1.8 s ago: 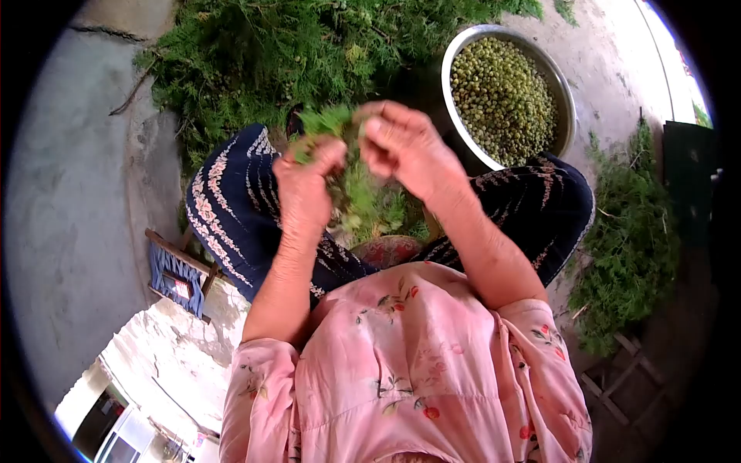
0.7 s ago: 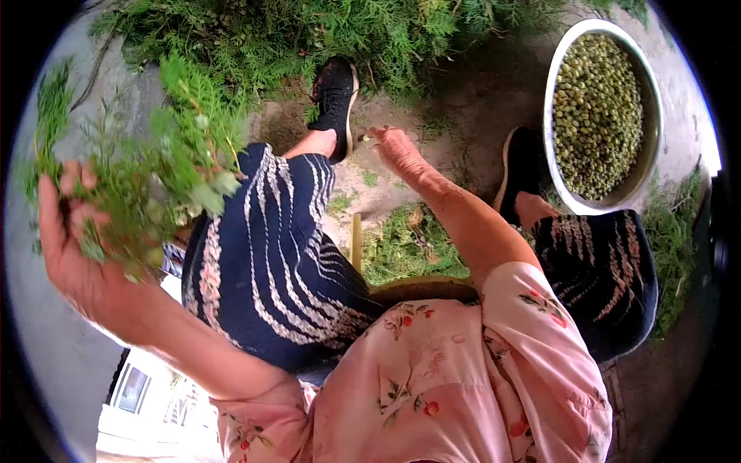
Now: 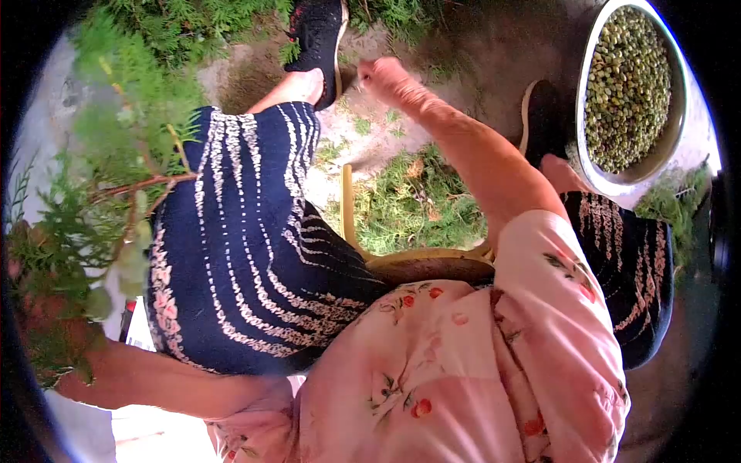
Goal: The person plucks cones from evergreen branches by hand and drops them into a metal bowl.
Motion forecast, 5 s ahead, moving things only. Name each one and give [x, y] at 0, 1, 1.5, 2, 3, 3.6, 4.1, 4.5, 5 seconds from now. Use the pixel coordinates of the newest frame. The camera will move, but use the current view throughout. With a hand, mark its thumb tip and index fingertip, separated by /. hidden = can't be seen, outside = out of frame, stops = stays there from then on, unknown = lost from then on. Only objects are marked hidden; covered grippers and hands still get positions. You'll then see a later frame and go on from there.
evergreen branch with green cones: [104, 191] [92, 192] [80, 188] [85, 183] [62, 213] hidden outside outside [436, 402]
right hand: [366, 81]/[364, 77] [428, 73]/[427, 65] [483, 50]/[486, 46] [460, 58]/[462, 35] [424, 92]/[407, 62] [591, 99]/[578, 89] unknown

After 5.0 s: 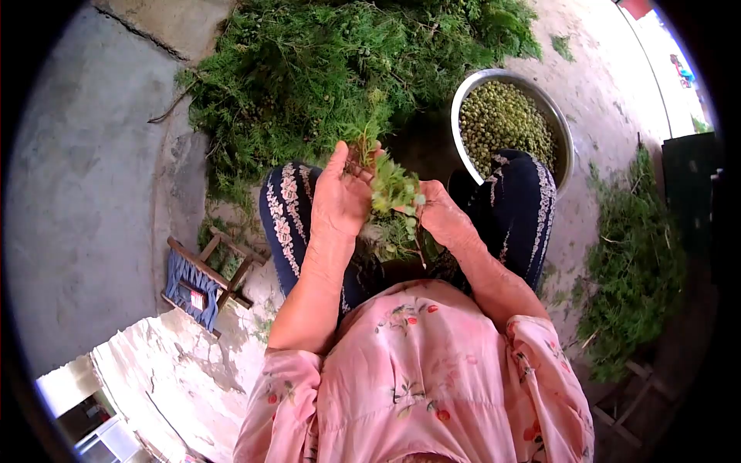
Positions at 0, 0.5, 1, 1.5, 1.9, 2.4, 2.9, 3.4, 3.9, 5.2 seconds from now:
left hand: [337, 142]/[364, 143] [396, 187]/[400, 180] [385, 175]/[389, 172] [391, 182]/[394, 178] [385, 180]/[392, 177] [388, 180]/[395, 176] [396, 186]/[397, 185] [401, 192]/[402, 189] [398, 192]/[399, 194] [395, 185]/[393, 191]
right hand: [393, 205]/[385, 195] [402, 188]/[394, 182] [430, 157]/[425, 158] [410, 171]/[405, 171] [409, 172]/[402, 165] [408, 171]/[405, 167] [419, 164]/[415, 160] [444, 142]/[429, 149] [451, 138]/[442, 142] [408, 172]/[405, 178]

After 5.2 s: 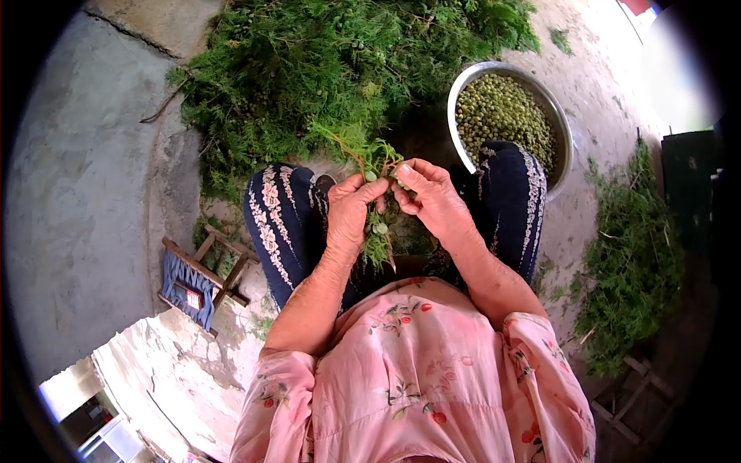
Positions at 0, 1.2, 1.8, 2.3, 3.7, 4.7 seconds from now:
evergreen branch with green cones: [373, 179] [382, 186] [378, 185] [374, 180] [391, 162] [398, 165]
left hand: [387, 184]/[385, 190] [377, 173]/[378, 173] [373, 171]/[374, 168] [357, 161]/[364, 162] [393, 187]/[389, 179] [393, 188]/[395, 184]
right hand: [400, 170]/[397, 176] [559, 126]/[550, 126] [414, 179]/[411, 186] [412, 190]/[409, 186] [402, 175]/[399, 178] [409, 180]/[403, 179]

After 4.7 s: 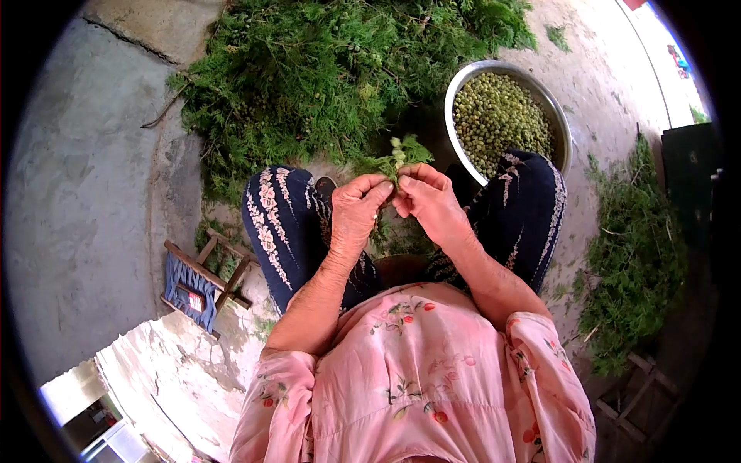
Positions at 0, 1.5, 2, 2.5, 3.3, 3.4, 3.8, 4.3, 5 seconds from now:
evergreen branch with green cones: [394, 164] [377, 168] [382, 172] [387, 171] [396, 204] [393, 205] [369, 221] [365, 222] [374, 228]
left hand: [389, 187]/[391, 183] [384, 180]/[383, 190] [390, 188]/[394, 194] [390, 188]/[389, 190] [391, 187]/[393, 203] [388, 190]/[391, 205] [366, 205]/[373, 202] [364, 207]/[366, 210] [382, 210]/[385, 206]
right hand: [404, 179]/[399, 177] [416, 164]/[404, 162] [394, 181]/[393, 173] [404, 171]/[401, 171] [406, 183]/[396, 172] [403, 185]/[395, 177] [380, 198]/[372, 189] [389, 187]/[384, 183] [395, 184]/[388, 192]

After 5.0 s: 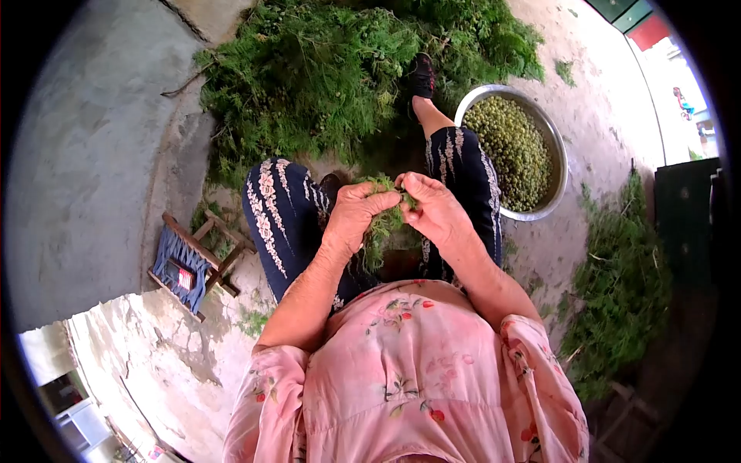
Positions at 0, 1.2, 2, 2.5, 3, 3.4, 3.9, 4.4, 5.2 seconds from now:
evergreen branch with green cones: [384, 214] [387, 192] [402, 141] [411, 147] [414, 155] [396, 148] [401, 150] [411, 158] [412, 161]
left hand: [395, 197]/[398, 195] [385, 183]/[391, 202] [410, 208]/[408, 191] [386, 195]/[382, 178] [386, 182]/[391, 175] [388, 187]/[383, 178] [388, 192]/[379, 185] [391, 196]/[389, 187] [387, 192]/[392, 190]
right hand: [409, 175]/[402, 182] [390, 192]/[388, 203] [416, 172]/[411, 175] [392, 196]/[397, 197] [402, 199]/[405, 189] [402, 202]/[404, 190] [386, 187]/[394, 184] [395, 189]/[401, 193] [389, 183]/[392, 180]

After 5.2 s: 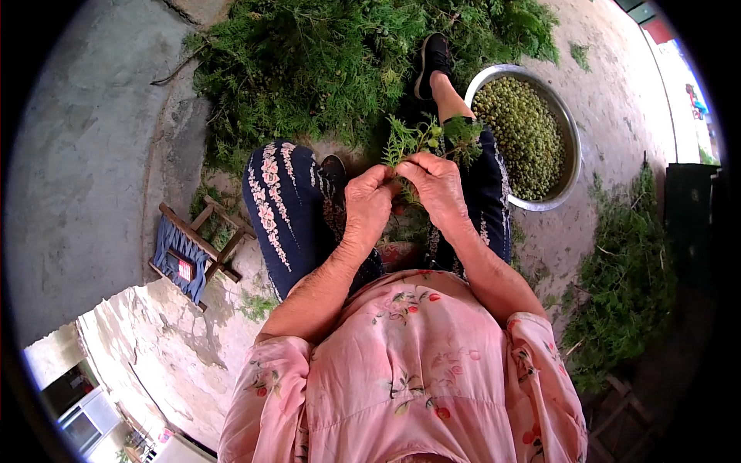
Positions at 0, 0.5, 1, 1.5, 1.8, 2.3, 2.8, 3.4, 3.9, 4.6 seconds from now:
evergreen branch with green cones: [424, 148] [416, 149] [402, 132] [396, 134] [401, 139] [410, 135] [402, 135] [395, 130] [403, 132] [412, 132]
left hand: [397, 181]/[401, 179] [394, 177]/[395, 171] [397, 181]/[388, 156] [391, 180]/[382, 164] [397, 181]/[387, 174] [406, 183]/[402, 179] [398, 178]/[385, 183] [392, 173]/[386, 171] [414, 188]/[387, 175] [414, 186]/[397, 156]
right hand: [399, 172]/[402, 168] [453, 137]/[441, 148] [431, 168]/[438, 152] [405, 190]/[411, 187] [419, 173]/[418, 175] [418, 173]/[421, 174] [414, 187]/[415, 174] [420, 172]/[422, 168] [416, 184]/[419, 170] [419, 185]/[416, 174]

